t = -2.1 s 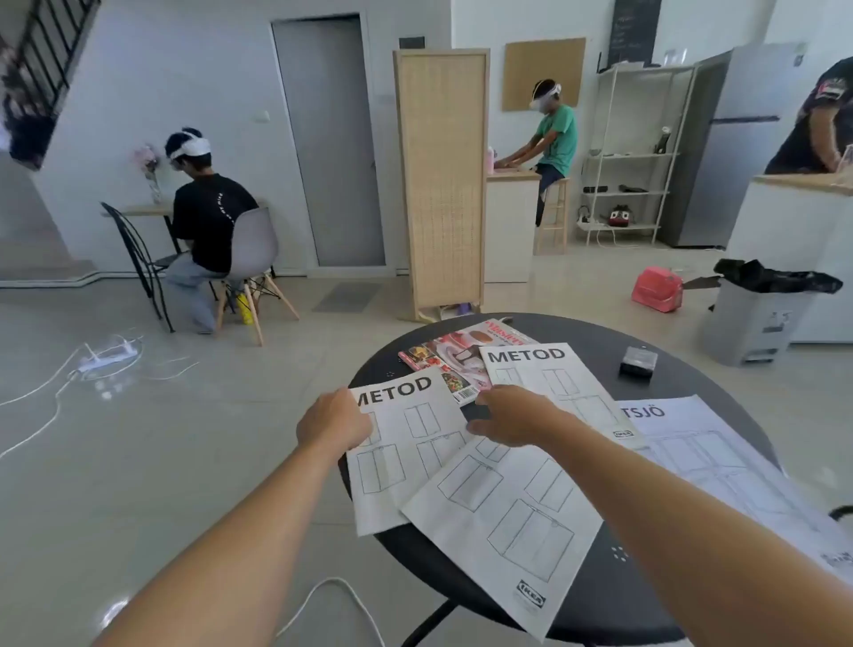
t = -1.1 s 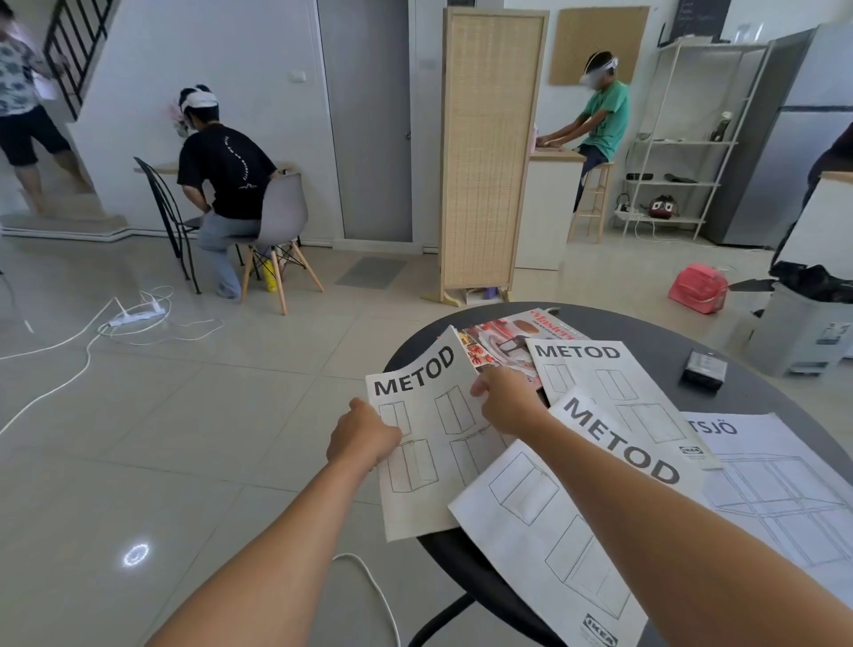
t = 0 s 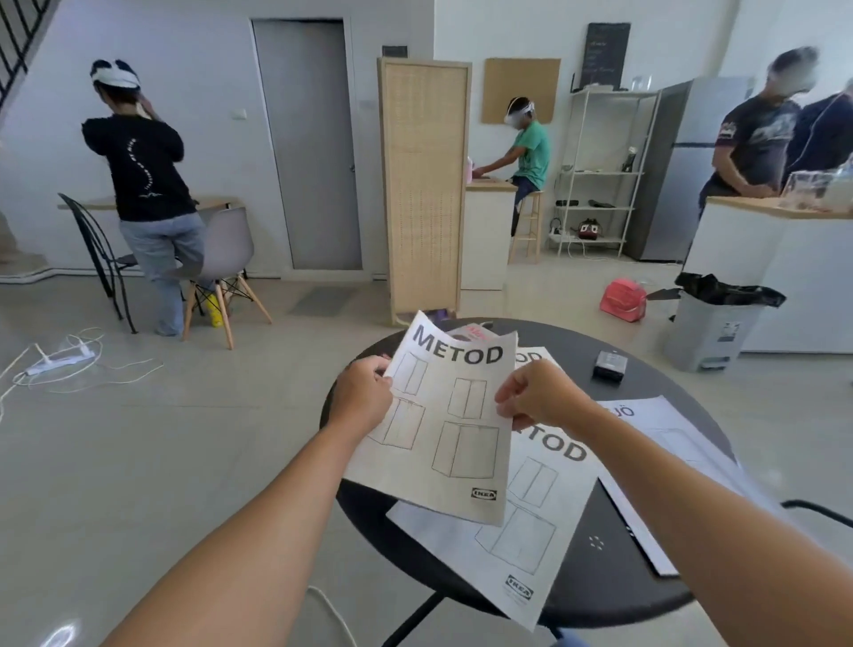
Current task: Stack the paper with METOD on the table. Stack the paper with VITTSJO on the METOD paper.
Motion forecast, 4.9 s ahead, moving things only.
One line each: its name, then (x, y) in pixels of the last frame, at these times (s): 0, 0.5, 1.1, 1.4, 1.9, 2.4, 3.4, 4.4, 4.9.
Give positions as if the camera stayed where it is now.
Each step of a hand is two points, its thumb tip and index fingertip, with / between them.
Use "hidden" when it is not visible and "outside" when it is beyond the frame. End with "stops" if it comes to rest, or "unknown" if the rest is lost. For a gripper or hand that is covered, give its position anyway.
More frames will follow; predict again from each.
white METOD manual: (437, 416) (501, 485) (502, 492) (457, 450) (399, 481) (396, 490) (395, 468) stops
white METOD manual: (520, 514) (520, 514) (520, 514) (480, 565) hidden hidden hidden hidden hidden
white VITTSJÖ manual: (680, 454) (680, 454) (680, 454) (680, 454) (680, 454) (680, 454) (682, 489) (577, 385) (551, 404)
left hand: (385, 377)/(396, 370) (459, 426)/(458, 420) (463, 435)/(467, 440) (412, 415)/(419, 413) (335, 462)/(327, 450) (347, 433)/(332, 426) (571, 455)/(560, 433) (525, 398)/(525, 397) (502, 399)/(501, 396)
right hand: (505, 412)/(503, 407) (573, 493)/(572, 482) (565, 501)/(569, 462) (512, 431)/(536, 424) (448, 454)/(448, 436) (467, 435)/(480, 409) (733, 483)/(754, 475) (638, 364)/(641, 366) (617, 391)/(608, 394)

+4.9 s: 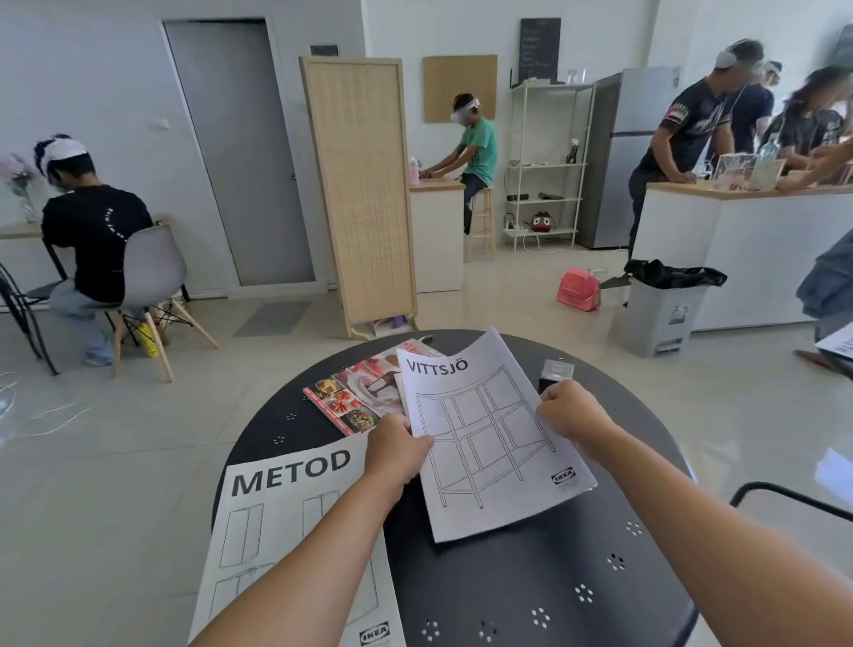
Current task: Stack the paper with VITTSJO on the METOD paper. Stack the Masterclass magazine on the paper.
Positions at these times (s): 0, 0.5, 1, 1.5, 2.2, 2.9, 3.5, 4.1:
white VITTSJÖ manual: (488, 434) (482, 435) (474, 431) (409, 445) (333, 543) (322, 546) stops
Masterclass magazine: (369, 387) (369, 387) (369, 387) (369, 387) (369, 387) (369, 387) (369, 387) (395, 383)
left hand: (428, 437)/(428, 432) (427, 417)/(430, 408) (419, 415)/(433, 402) (342, 435)/(352, 430) (234, 559)/(232, 552) (216, 556)/(224, 539) (283, 434)/(264, 419) (347, 392)/(313, 376)
right hand: (556, 414)/(546, 419) (532, 409)/(537, 409) (517, 406)/(532, 403) (466, 434)/(457, 422) (382, 519)/(384, 504) (371, 527)/(383, 502) (419, 429)/(432, 428) (403, 412)/(406, 392)

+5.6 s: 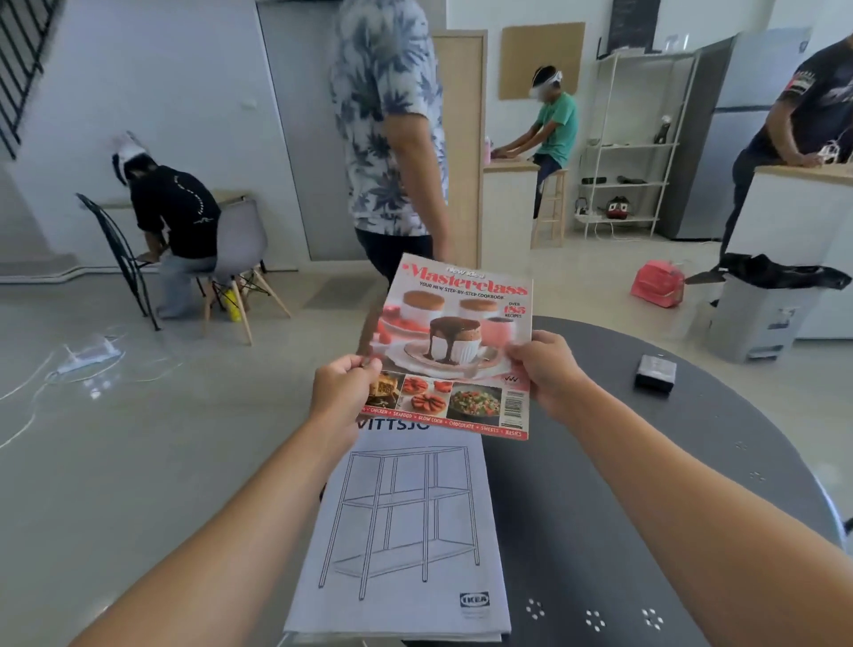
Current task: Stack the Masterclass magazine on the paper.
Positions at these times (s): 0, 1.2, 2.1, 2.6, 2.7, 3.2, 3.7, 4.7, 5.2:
Masterclass magazine: (450, 347) (398, 519) (407, 402) (459, 393) (459, 395) (468, 390) (467, 382) (472, 396) (467, 392)
left hand: (378, 366)/(382, 369) (325, 510)/(315, 531) (343, 417)/(340, 386) (398, 409)/(400, 376) (401, 407)/(399, 371) (410, 348)/(401, 321) (399, 337)/(395, 311) (419, 394)/(422, 393) (417, 388)/(421, 372)
right hand: (507, 352)/(501, 348) (461, 498)/(479, 467) (453, 383)/(452, 374) (501, 381)/(503, 360) (503, 376)/(508, 355) (524, 344)/(526, 323) (525, 337)/(531, 314) (516, 383)/(510, 382) (507, 382)/(504, 382)

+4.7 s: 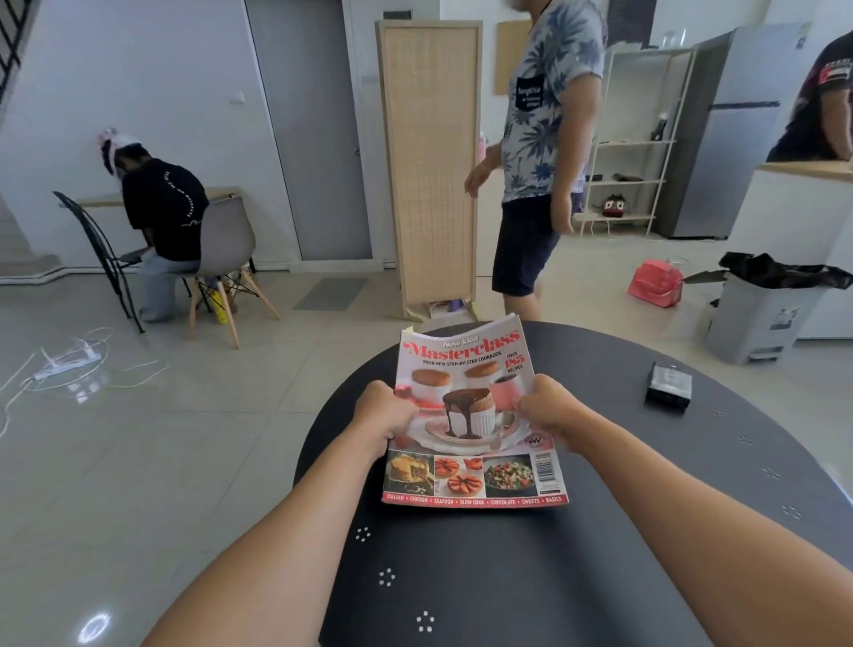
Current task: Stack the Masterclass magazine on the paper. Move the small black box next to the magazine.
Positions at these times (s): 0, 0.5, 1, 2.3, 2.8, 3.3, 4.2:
small black box: (669, 387) (669, 387) (669, 387) (668, 385) (605, 396) (573, 414) (576, 416)
left hand: (409, 414)/(413, 413) (408, 405)/(412, 386) (442, 397)/(435, 383) (468, 404)/(468, 384) (467, 404)/(468, 384) (468, 405)/(468, 384) (473, 408)/(468, 385)
right hand: (518, 402)/(512, 400) (507, 399)/(505, 399) (490, 395)/(491, 384) (657, 404)/(676, 362) (599, 422)/(603, 367) (573, 442)/(569, 383) (579, 412)/(581, 343)

